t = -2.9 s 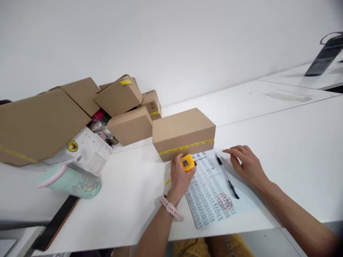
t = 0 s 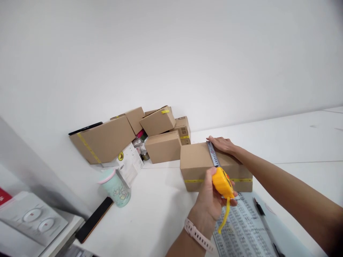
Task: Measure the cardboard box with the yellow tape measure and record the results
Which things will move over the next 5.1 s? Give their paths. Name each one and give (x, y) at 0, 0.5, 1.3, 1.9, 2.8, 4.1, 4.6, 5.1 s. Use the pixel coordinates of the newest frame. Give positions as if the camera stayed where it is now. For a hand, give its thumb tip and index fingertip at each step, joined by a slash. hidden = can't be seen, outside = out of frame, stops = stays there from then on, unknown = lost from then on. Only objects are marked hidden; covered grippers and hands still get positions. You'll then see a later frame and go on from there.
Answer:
yellow tape measure: hidden (229, 188) (178, 170) (249, 252) outside (191, 198) outside (240, 253)
cardboard box with yellow tape stripe: (214, 166) (214, 166) (222, 155) (228, 166) (229, 171) (218, 167) stops
right hand: (209, 137)/(208, 143) (207, 141)/(210, 146) (246, 134)/(240, 136) (240, 144)/(242, 139) (239, 150)/(221, 145) (249, 163)/(248, 152) (299, 156)/(274, 149) (264, 217)/(257, 219)

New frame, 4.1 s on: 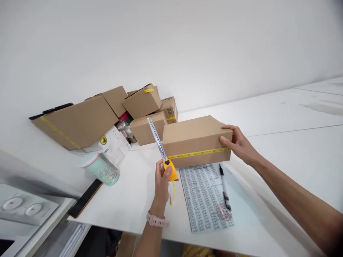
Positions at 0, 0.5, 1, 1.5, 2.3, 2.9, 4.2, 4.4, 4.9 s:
yellow tape measure: (170, 170) (195, 210) (204, 202) (186, 133) (182, 133) stops
black and clear pen: (225, 186) (225, 186) (225, 186) (238, 191) (231, 162) (230, 163) (231, 166) stops
left hand: (171, 165)/(166, 161) (200, 225)/(190, 188) (211, 219)/(191, 174) (187, 137)/(186, 128) (214, 193)/(217, 185) stops
right hand: (221, 135)/(222, 126) (258, 124)/(242, 120) (225, 176)/(221, 178) (229, 176)/(222, 175) (211, 166)/(219, 170) (213, 167)/(225, 176) stops

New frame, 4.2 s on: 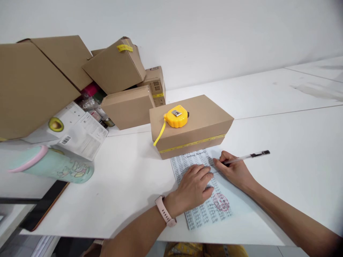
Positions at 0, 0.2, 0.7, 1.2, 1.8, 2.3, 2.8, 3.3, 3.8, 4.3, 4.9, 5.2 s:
yellow tape measure: (177, 116) (177, 116) (177, 116) (177, 116) (177, 116) (177, 116) (177, 116) (177, 116) (177, 116) (177, 116) (183, 113) (215, 146)
black and clear pen: (241, 158) (241, 159) (242, 158) (241, 157) (242, 157) (242, 156) (242, 156) (244, 155) (244, 156) (229, 178) stops
left hand: (213, 187)/(216, 176) (213, 187)/(215, 176) (214, 188)/(214, 176) (214, 188)/(214, 176) (213, 187)/(214, 175) (213, 187)/(215, 176) (213, 187)/(215, 176) (213, 187)/(215, 176) (213, 188)/(215, 176) (184, 150)/(183, 143) (198, 122)/(180, 106) (233, 144)/(207, 129)
right hand: (212, 158)/(225, 166) (212, 159)/(225, 166) (213, 159)/(225, 166) (214, 159)/(226, 165) (214, 159)/(226, 165) (214, 159)/(227, 165) (214, 159)/(226, 165) (215, 159)/(226, 165) (217, 157)/(228, 164) (241, 158)/(225, 152) (253, 150)/(243, 143) (274, 136)/(235, 151)

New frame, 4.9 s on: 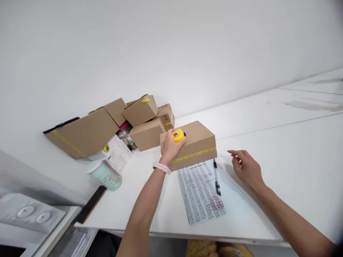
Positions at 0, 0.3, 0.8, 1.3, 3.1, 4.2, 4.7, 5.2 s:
yellow tape measure: (178, 135) (194, 151) (152, 145) (146, 148) (196, 160) (158, 172) (152, 145) (188, 172)
cardboard box with yellow tape stripe: (189, 145) (189, 145) (189, 145) (189, 145) (189, 145) (189, 145) (189, 138) (184, 135)
left hand: (187, 139)/(177, 131) (194, 147)/(190, 142) (149, 138)/(154, 142) (145, 142)/(148, 144) (188, 148)/(199, 154) (159, 169)/(156, 163) (149, 140)/(151, 140) (189, 168)/(188, 161)
right hand: (235, 158)/(228, 153) (221, 143)/(209, 154) (215, 113)/(217, 118) unknown

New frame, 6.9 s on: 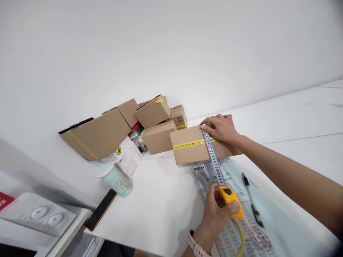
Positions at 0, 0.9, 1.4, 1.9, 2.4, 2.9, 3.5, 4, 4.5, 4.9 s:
yellow tape measure: (231, 202) outside (243, 246) (201, 204) stops
cardboard box with yellow tape stripe: (205, 143) (212, 153) stops
black and clear pen: (252, 200) (252, 200) (252, 200) (272, 194) (243, 177) (245, 171) (248, 178) (250, 181) stops
left hand: (241, 204)/(225, 186) outside/(247, 242) outside/(232, 210) (248, 241)/(235, 206) outside/(268, 228) outside/(266, 227) outside/(265, 229) stops
right hand: (201, 126)/(202, 126) (248, 147)/(247, 143) (258, 197)/(261, 202) (280, 198)/(264, 188) (241, 183)/(243, 186) (242, 190)/(248, 196) (243, 192)/(254, 202) stops

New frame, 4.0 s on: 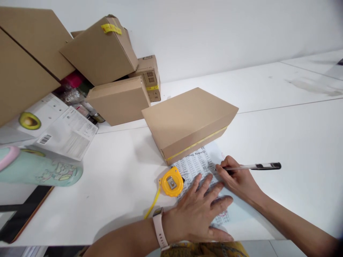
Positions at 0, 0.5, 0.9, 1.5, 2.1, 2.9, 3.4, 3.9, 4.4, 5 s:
black and clear pen: (248, 167) (246, 166) (247, 165) (247, 164) (247, 163) (248, 162) (248, 162) (250, 162) (252, 162) (239, 188)
right hand: (216, 165)/(224, 173) (216, 166)/(223, 173) (216, 165)/(224, 171) (217, 164)/(225, 171) (217, 165)/(225, 171) (217, 164)/(225, 170) (217, 164)/(226, 170) (217, 163)/(226, 170) (220, 161)/(228, 169) (243, 164)/(230, 151)

